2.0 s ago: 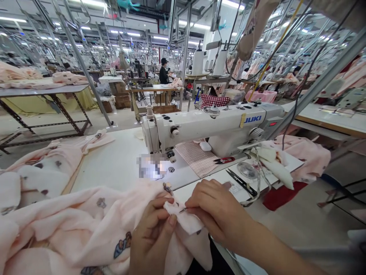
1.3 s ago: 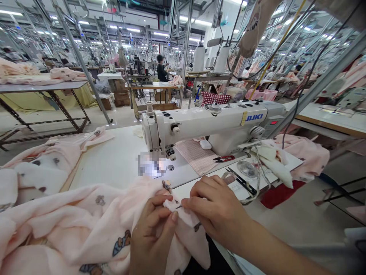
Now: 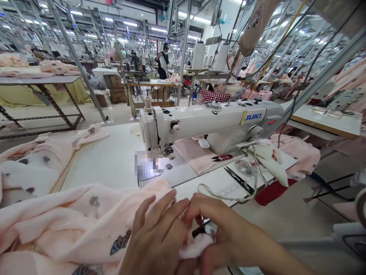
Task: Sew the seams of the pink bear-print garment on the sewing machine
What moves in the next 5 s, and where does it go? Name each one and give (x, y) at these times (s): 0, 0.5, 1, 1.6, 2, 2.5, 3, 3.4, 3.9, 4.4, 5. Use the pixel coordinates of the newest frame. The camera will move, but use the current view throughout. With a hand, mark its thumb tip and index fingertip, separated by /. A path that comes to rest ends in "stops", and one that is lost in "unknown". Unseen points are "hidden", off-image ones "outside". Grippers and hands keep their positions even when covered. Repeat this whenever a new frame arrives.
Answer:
pink bear-print garment: (94, 228) (82, 231) (79, 237) (83, 233) (88, 230) (88, 230) (87, 232) (82, 233) (85, 228) (89, 227) (85, 230)
pink-handled awl: (200, 228) (217, 218) (218, 207) (219, 194) (220, 185) (219, 183) (214, 188) hidden hidden hidden (196, 224)
left hand: (194, 250)/(183, 243) (141, 212)/(152, 205) (152, 223)/(140, 217) (171, 218)/(165, 221) (172, 214)/(170, 216) (173, 213)/(171, 216) (173, 215)/(172, 222) (179, 240)/(176, 227) (184, 227)/(175, 238) unknown
right hand: (193, 265)/(192, 231) (204, 268)/(202, 268) (167, 235)/(165, 205) (180, 202)/(173, 192) (182, 203)/(175, 206) (179, 201)/(175, 206) (178, 208)/(173, 214) (179, 230)/(181, 234) (185, 224)/(180, 214) (179, 254)/(177, 218) (183, 249)/(184, 227)

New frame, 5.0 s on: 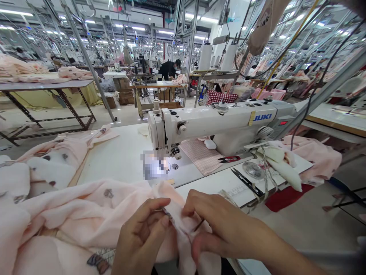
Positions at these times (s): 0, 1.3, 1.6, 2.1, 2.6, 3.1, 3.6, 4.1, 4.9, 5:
pink bear-print garment: (100, 220) (101, 221) (102, 222) (101, 221) (103, 222) (102, 221) (108, 224) (110, 222) stops
pink-handled awl: (201, 222) (224, 187) (224, 187) (205, 203) (198, 225) (212, 212) (224, 200) (234, 190) hidden hidden
left hand: (172, 214)/(168, 204) (177, 211)/(167, 199) (178, 212)/(168, 200) (175, 210)/(169, 200) (180, 212)/(167, 197) (166, 205)/(157, 198) (184, 216)/(180, 221) (187, 214)/(183, 217) (186, 219)/(182, 235) (183, 216)/(181, 227)
right hand: (188, 246)/(189, 225) (188, 203)/(184, 211) (187, 203)/(184, 212) (190, 202)/(187, 208) (185, 210)/(176, 219) (185, 224)/(185, 203) (190, 205)/(189, 192) (197, 206)/(195, 214) (187, 216)/(194, 199) (186, 213)/(190, 197)

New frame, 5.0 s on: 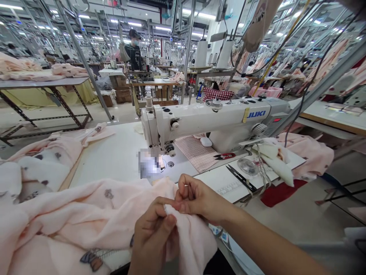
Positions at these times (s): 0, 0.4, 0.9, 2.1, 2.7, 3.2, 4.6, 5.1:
pink-handled awl: hidden hidden (223, 185) hidden (198, 213) hidden hidden hidden
left hand: (174, 211)/(174, 222) (173, 204)/(174, 207) (173, 206)/(174, 208) (178, 208)/(180, 211) (172, 207)/(176, 209) (161, 200)/(164, 204) (159, 204)/(164, 207) (169, 212)/(175, 216)
right hand: (177, 209)/(183, 193) (192, 193)/(176, 195) (193, 195)/(182, 200) (190, 203)/(185, 207) (186, 203)/(179, 211) (182, 246)/(189, 254) (187, 237)/(194, 233) (184, 206)/(180, 211)

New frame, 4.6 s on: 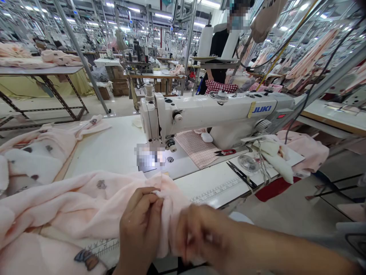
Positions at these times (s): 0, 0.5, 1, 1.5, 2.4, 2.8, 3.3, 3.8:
left hand: (159, 201)/(164, 204) (170, 209)/(176, 213) (165, 209)/(173, 207) (152, 200)/(153, 192) (170, 202)/(160, 202) (171, 203)/(163, 196) (173, 204)/(158, 192) (166, 201)/(162, 190)
right hand: (190, 236)/(198, 233) (186, 204)/(182, 210) (187, 209)/(183, 210) (181, 212)/(188, 209) (187, 206)/(180, 186) (193, 189)/(181, 192) (181, 200)/(176, 211) (183, 188)/(179, 196)

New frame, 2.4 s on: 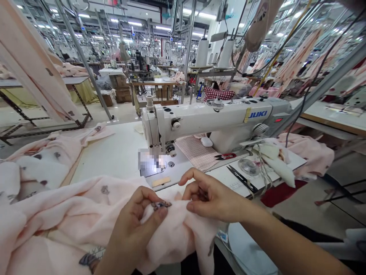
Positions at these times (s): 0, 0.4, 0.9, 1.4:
left hand: (170, 205)/(161, 206) (171, 206)/(164, 200) (173, 208)/(159, 196) (167, 205)/(162, 194)
right hand: (186, 209)/(179, 190) (191, 193)/(180, 195) (181, 203)/(176, 214) (181, 191)/(178, 199)

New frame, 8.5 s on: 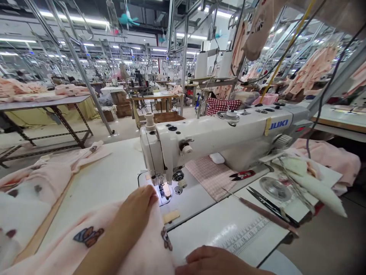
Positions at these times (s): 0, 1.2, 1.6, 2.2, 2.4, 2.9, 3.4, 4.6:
pink bear-print garment: (91, 244) (110, 228) (113, 223) (104, 242) (107, 242) (109, 242) (100, 233) (90, 202)
left hand: (154, 196)/(154, 203) (169, 225)/(168, 202) (177, 232)/(184, 212) (176, 268)/(184, 258) outside/(186, 265) (177, 273)/(187, 258) (180, 254)/(181, 238) (155, 189)/(154, 195)

